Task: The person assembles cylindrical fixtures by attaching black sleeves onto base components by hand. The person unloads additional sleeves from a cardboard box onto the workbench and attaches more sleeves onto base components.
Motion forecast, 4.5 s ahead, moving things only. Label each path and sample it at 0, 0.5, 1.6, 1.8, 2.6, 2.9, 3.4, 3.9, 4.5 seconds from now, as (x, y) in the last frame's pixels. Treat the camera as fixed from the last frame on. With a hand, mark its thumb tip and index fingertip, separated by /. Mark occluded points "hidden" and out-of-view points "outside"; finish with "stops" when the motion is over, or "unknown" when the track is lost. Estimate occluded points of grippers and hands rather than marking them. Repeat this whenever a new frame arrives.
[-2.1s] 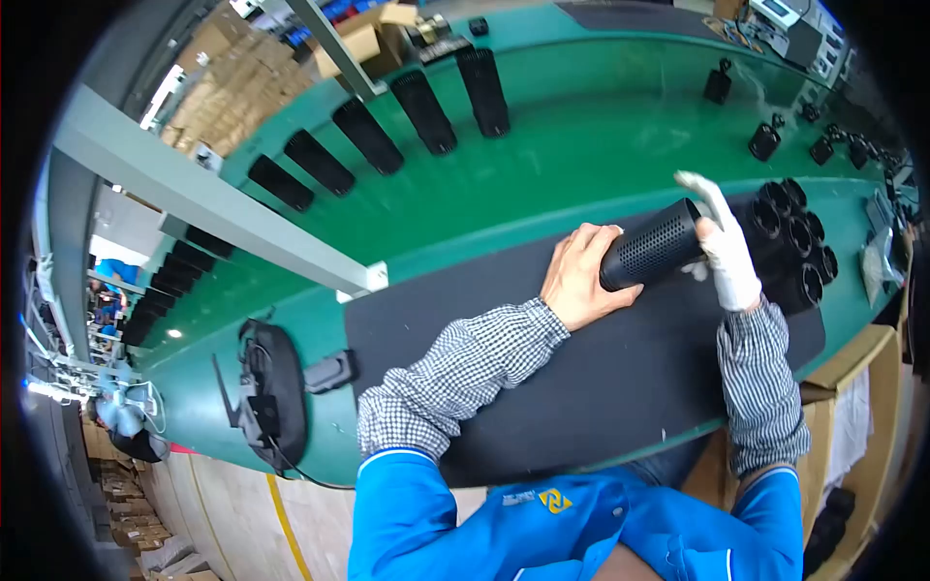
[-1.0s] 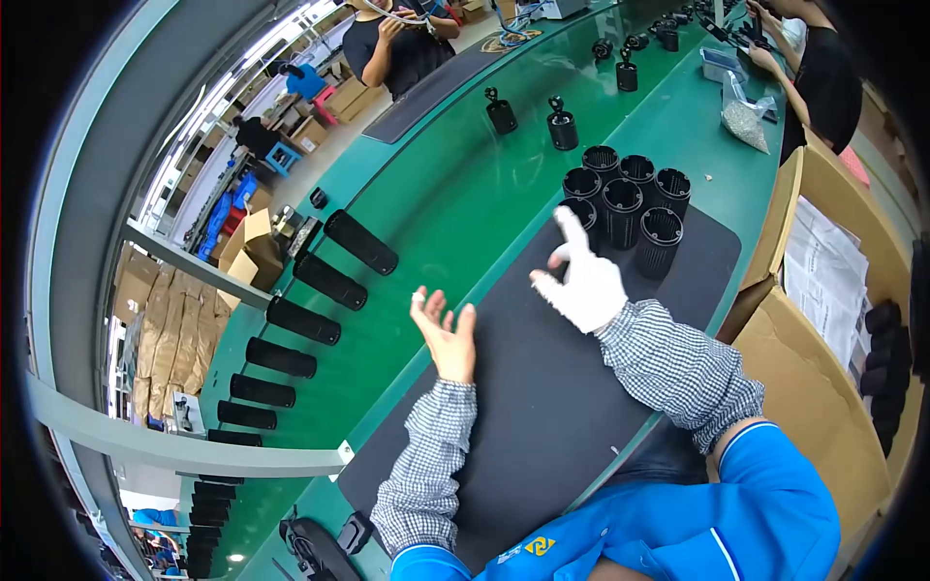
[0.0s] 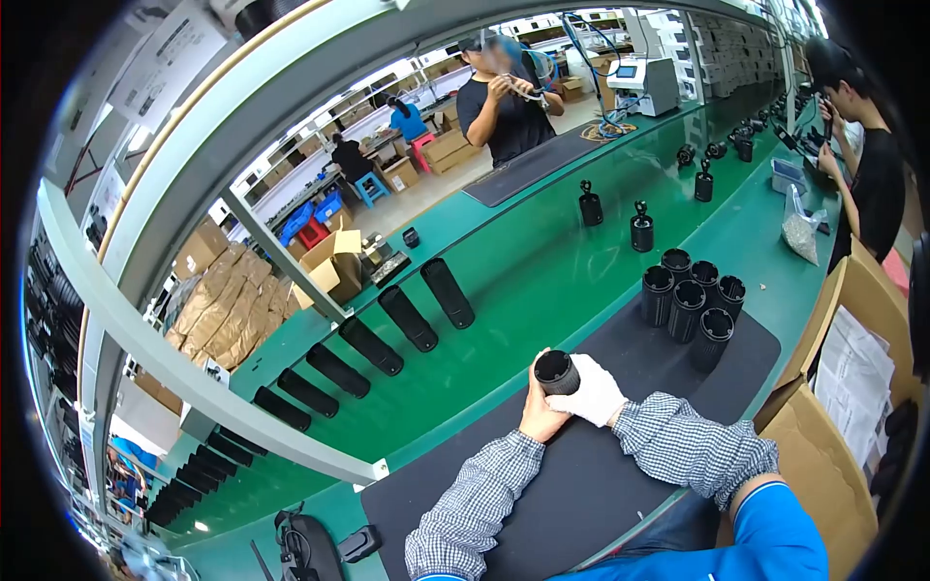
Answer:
black perforated sleeve: (557, 373) (565, 375) (572, 381) (582, 377) (577, 382) stops
left hand: (584, 402)/(544, 348) (585, 407)/(560, 362) (591, 408)/(562, 355) (589, 404)/(567, 357) (590, 405)/(584, 373) (590, 407)/(584, 376) (592, 407)/(584, 372) (593, 407)/(587, 379) (592, 408)/(588, 382)
right hand: (548, 403)/(561, 362) (556, 406)/(566, 367) (569, 410)/(571, 360) (569, 404)/(574, 360) (572, 411)/(580, 360) (573, 411)/(580, 361) (574, 410)/(580, 360) (574, 413)/(579, 360) (576, 414)/(574, 365)

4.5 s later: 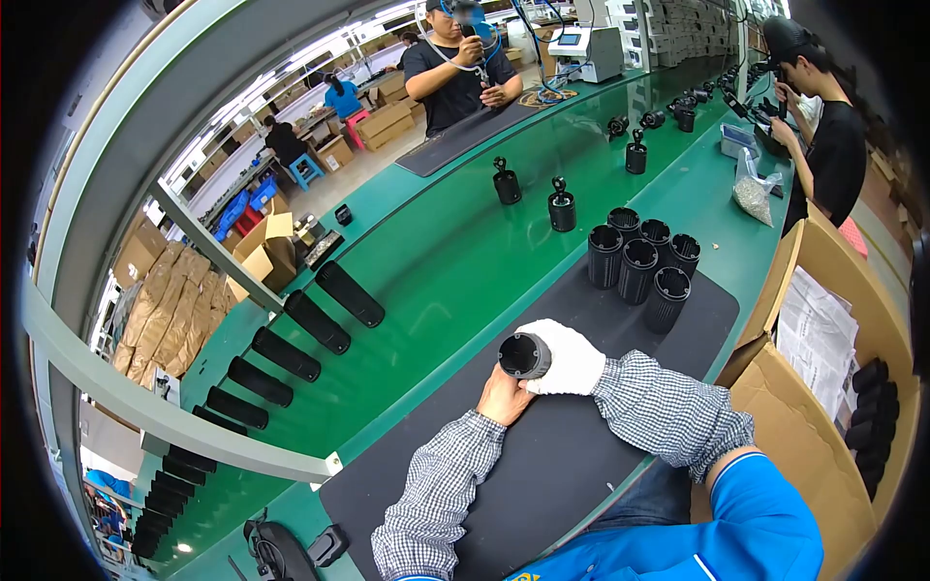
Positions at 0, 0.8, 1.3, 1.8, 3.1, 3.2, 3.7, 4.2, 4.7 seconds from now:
left hand: (545, 378)/(537, 351) (543, 378)/(540, 353) (542, 379)/(533, 337) (545, 377)/(535, 340) (545, 378)/(532, 336) (543, 377)/(531, 336) (548, 378)/(532, 335) (543, 378)/(523, 333) (543, 378)/(532, 339)

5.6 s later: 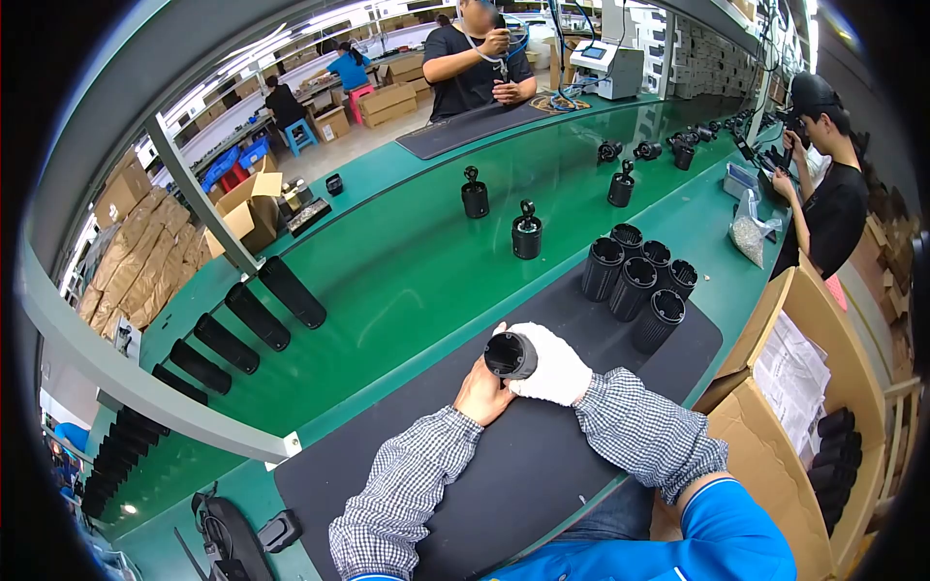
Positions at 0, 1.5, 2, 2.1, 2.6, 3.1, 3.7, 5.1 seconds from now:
black perforated sleeve: (510, 356) (531, 337) (539, 335) (540, 332) (537, 327) (525, 339) (524, 370) (514, 381)
black cylindrical base component: (526, 238) (526, 238) (526, 238) (530, 224) (472, 351) (438, 387) (469, 401) (465, 404)
left hand: (524, 381)/(520, 344) (486, 345)/(475, 309) (537, 247)/(479, 204) (536, 243)/(488, 213) (482, 379)/(443, 324) (470, 402)/(435, 360) (491, 419)/(467, 372) (492, 423)/(463, 378)
right hand: (512, 384)/(511, 332) (530, 362)/(535, 316) (539, 359)/(543, 308) (539, 356)/(543, 307) (534, 352)/(542, 302) (532, 368)/(533, 315) (536, 378)/(531, 342) (523, 385)/(525, 349)

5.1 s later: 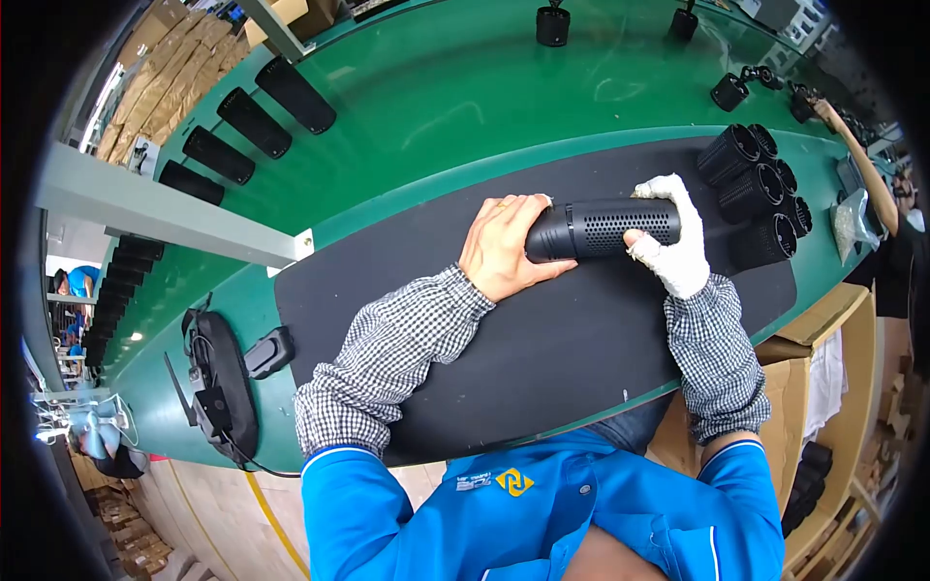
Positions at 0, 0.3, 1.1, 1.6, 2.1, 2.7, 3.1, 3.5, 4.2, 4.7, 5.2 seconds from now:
black perforated sleeve: (623, 228) (618, 226) (605, 222) (427, 21) (351, 48) stops
black cylindrical base component: (546, 234) (545, 233) (546, 233) (432, 55) (370, 85) stops
black perforated sleeve: (763, 241) (763, 241) (763, 241) (763, 241) (763, 241) (763, 241) (768, 240) (708, 234) (676, 177) (650, 205) (651, 212)
black cylindrical base component: (552, 26) (552, 26) (552, 26) (552, 26) (552, 26) (581, 84) (564, 188) (548, 183) (557, 192) (581, 213) (587, 215)
left hand: (562, 268)/(548, 201) (561, 268)/(547, 201) (560, 258)/(540, 199) (461, 60)/(418, 38) (497, 43)/(443, 11) (580, 54)/(579, 48) (569, 169)/(566, 142) (581, 215)/(538, 156) (574, 225)/(550, 161) (582, 246)/(582, 179) (588, 247)/(582, 185)
right hand: (623, 237)/(641, 195) (625, 235)/(640, 195) (608, 210)/(627, 191) (617, 217)/(644, 150) (607, 238)/(617, 169) (654, 210)/(683, 147) (759, 249)/(788, 250) (685, 259)/(735, 209) (710, 161)/(703, 155) (664, 193)/(660, 184) (655, 191)/(665, 182)

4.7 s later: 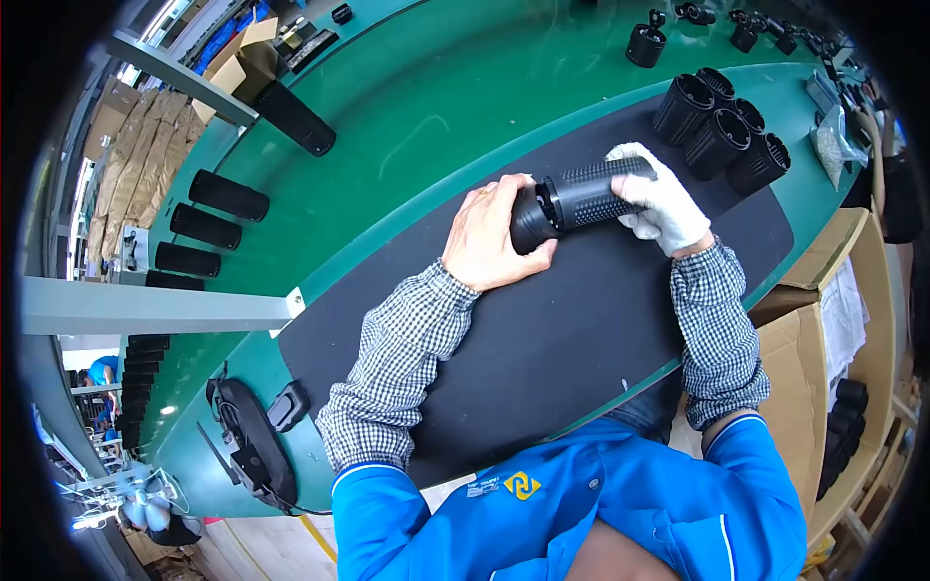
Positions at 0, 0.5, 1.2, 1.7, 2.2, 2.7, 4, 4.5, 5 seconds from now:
black perforated sleeve: (599, 192) (599, 200) (589, 204) (584, 204) (491, 97) (311, 92) (288, 115) stops
black cylindrical base component: (530, 219) (535, 220) (541, 220) (540, 224) (471, 150) (339, 116) (319, 141) stops
black perforated sleeve: (718, 142) (718, 142) (718, 142) (718, 142) (718, 142) (718, 142) (646, 183) (612, 173) (608, 180)
black cylindrical base component: (645, 45) (645, 45) (645, 45) (645, 45) (645, 45) (645, 45) (645, 45) (601, 63) (522, 196)
left hand: (544, 248)/(528, 181) (552, 247)/(531, 187) (545, 240)/(526, 190) (545, 243)/(525, 192) (503, 161)/(459, 121) (356, 101)/(319, 106) (599, 68)/(559, 15) (593, 41)/(586, 40) (540, 226)/(500, 151)
right hand: (612, 175)/(610, 164) (603, 174)/(614, 160) (597, 159)/(607, 165) (595, 171)/(588, 159) (581, 140)/(592, 103) (586, 189)/(591, 161) (627, 200)/(674, 139) (614, 207)/(637, 143) (609, 218)/(633, 143)

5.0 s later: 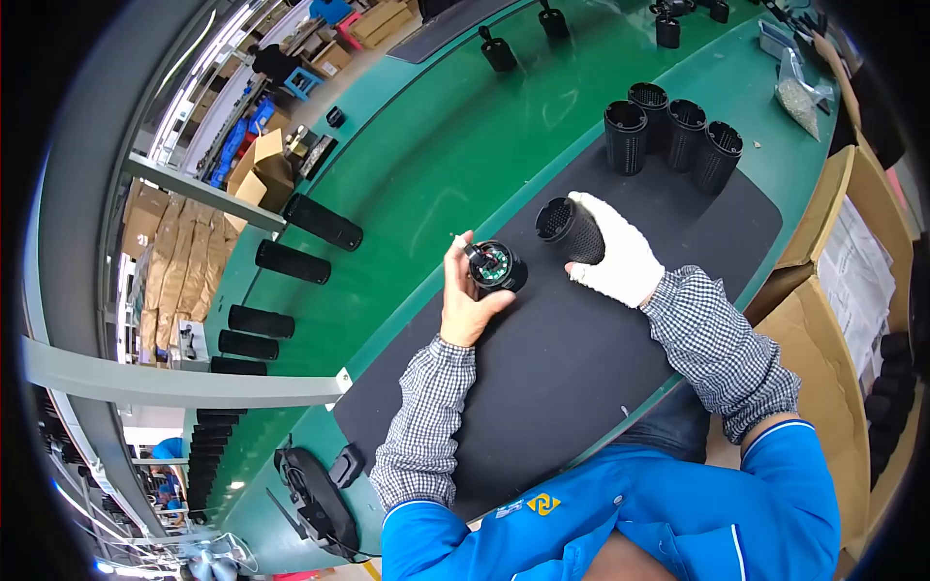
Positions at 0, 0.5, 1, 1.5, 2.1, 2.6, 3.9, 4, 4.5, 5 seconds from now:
black perforated sleeve: (570, 231) (569, 248) (566, 269) (550, 274) (537, 274) (530, 267) (343, 186) stops
black cylindrical base component: (494, 269) (494, 280) (512, 289) (508, 295) (505, 295) (507, 292) (369, 208) stops
black cylindrical base component: (498, 55) (498, 55) (498, 55) (498, 55) (498, 55) (498, 55) (498, 55) (498, 55) (473, 75) (479, 116)
left hand: (515, 289)/(474, 233) (517, 297)/(489, 248) (532, 309)/(504, 258) (526, 310)/(500, 271) (524, 312)/(500, 273) (525, 307)/(495, 267) (383, 202)/(344, 206) (390, 215)/(345, 222) (476, 65)/(421, 71) (456, 109)/(450, 112)
right hand: (572, 267)/(575, 193) (585, 282)/(569, 219) (580, 289)/(569, 238) (563, 283)/(560, 243) (562, 290)/(551, 243) (541, 257)/(550, 235) (541, 253)/(541, 225) (541, 257)/(539, 230) (544, 255)/(539, 229) (580, 183)/(580, 143)

